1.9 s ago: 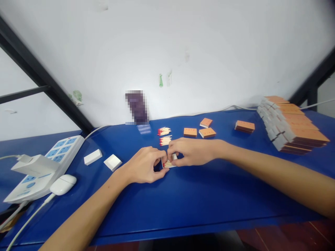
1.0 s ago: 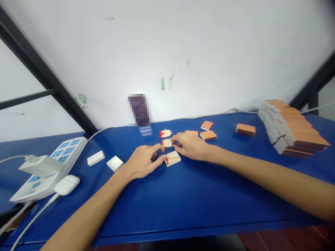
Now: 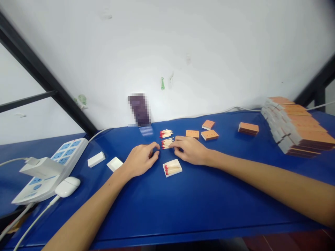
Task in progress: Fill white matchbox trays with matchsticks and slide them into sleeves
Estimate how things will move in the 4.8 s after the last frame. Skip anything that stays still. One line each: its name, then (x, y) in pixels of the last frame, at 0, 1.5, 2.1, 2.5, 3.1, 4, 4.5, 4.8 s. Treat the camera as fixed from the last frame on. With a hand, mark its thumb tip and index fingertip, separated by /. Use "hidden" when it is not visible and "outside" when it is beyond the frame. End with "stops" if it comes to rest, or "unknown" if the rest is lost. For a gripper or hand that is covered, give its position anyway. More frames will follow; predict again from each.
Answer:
left hand: (158, 152)/(159, 151) (159, 153)/(163, 148) (159, 153)/(162, 147) stops
right hand: (175, 149)/(169, 149) (175, 149)/(169, 149) (174, 148)/(167, 146) (174, 149)/(167, 147) (174, 148)/(167, 143) (174, 148)/(167, 142) (173, 148)/(168, 145) (172, 149)/(168, 145)

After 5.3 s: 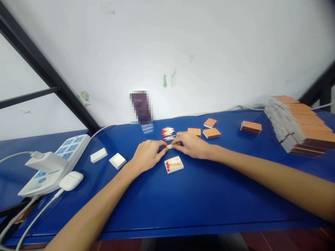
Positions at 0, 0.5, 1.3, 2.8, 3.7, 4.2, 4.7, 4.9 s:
bunch of red-tipped matchsticks: (170, 146) (170, 147) (170, 147) (173, 163) hidden hidden hidden hidden
left hand: (168, 148)/(166, 148) (167, 148)/(165, 148) (169, 149)/(166, 150) (170, 173)/(165, 162) (163, 149)/(165, 147) (160, 148)/(165, 148) (158, 146)/(161, 146) (161, 149)/(163, 148)
right hand: (172, 146)/(171, 147) (172, 148)/(172, 150) (171, 148)/(174, 149) (179, 160)/(179, 164) (179, 166)/(176, 158) (180, 172)/(176, 162) (178, 142)/(173, 140) (177, 142)/(172, 139)

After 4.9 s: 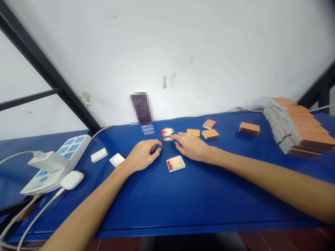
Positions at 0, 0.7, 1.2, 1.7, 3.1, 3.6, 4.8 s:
left hand: (160, 149)/(162, 149) (162, 150)/(165, 142) (162, 150)/(164, 139) (163, 148)/(164, 137) (163, 149)/(165, 142) (163, 149)/(165, 141) (159, 142)/(164, 138)

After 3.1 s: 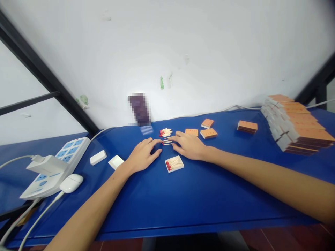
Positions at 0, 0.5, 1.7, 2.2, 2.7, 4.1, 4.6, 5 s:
left hand: (161, 149)/(163, 143) (162, 149)/(164, 142) (157, 143)/(163, 139) (158, 143)/(163, 142) (157, 141)/(160, 135) (159, 142)/(163, 141) stops

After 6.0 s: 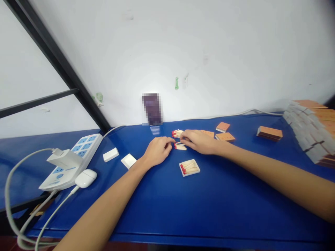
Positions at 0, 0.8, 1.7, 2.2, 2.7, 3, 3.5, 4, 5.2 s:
left hand: (170, 144)/(176, 142) (178, 148)/(179, 143) (178, 147)/(175, 138) (178, 147)/(175, 137) (178, 148)/(176, 141) (177, 147)/(177, 139) (176, 147)/(172, 137) stops
right hand: (182, 140)/(184, 144) (184, 140)/(179, 137) (184, 140)/(181, 141) (185, 140)/(181, 140) (184, 140)/(180, 139) (186, 139)/(179, 137) (185, 139)/(182, 140) (186, 139)/(181, 137) (185, 140)/(179, 138)

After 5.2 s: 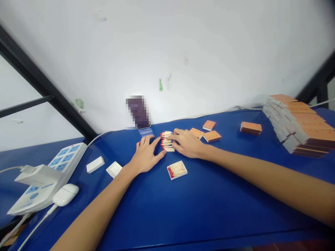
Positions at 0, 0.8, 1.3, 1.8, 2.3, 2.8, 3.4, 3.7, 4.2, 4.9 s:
left hand: (165, 151)/(162, 138) (162, 147)/(163, 137) (161, 147)/(163, 139) (163, 147)/(163, 139) (163, 148)/(163, 139) (163, 148)/(163, 139) stops
right hand: (173, 142)/(168, 140) (170, 144)/(163, 140) (168, 149)/(164, 143) (168, 149)/(164, 142) (168, 149)/(164, 143) (167, 150)/(164, 144) (169, 146)/(163, 143) stops

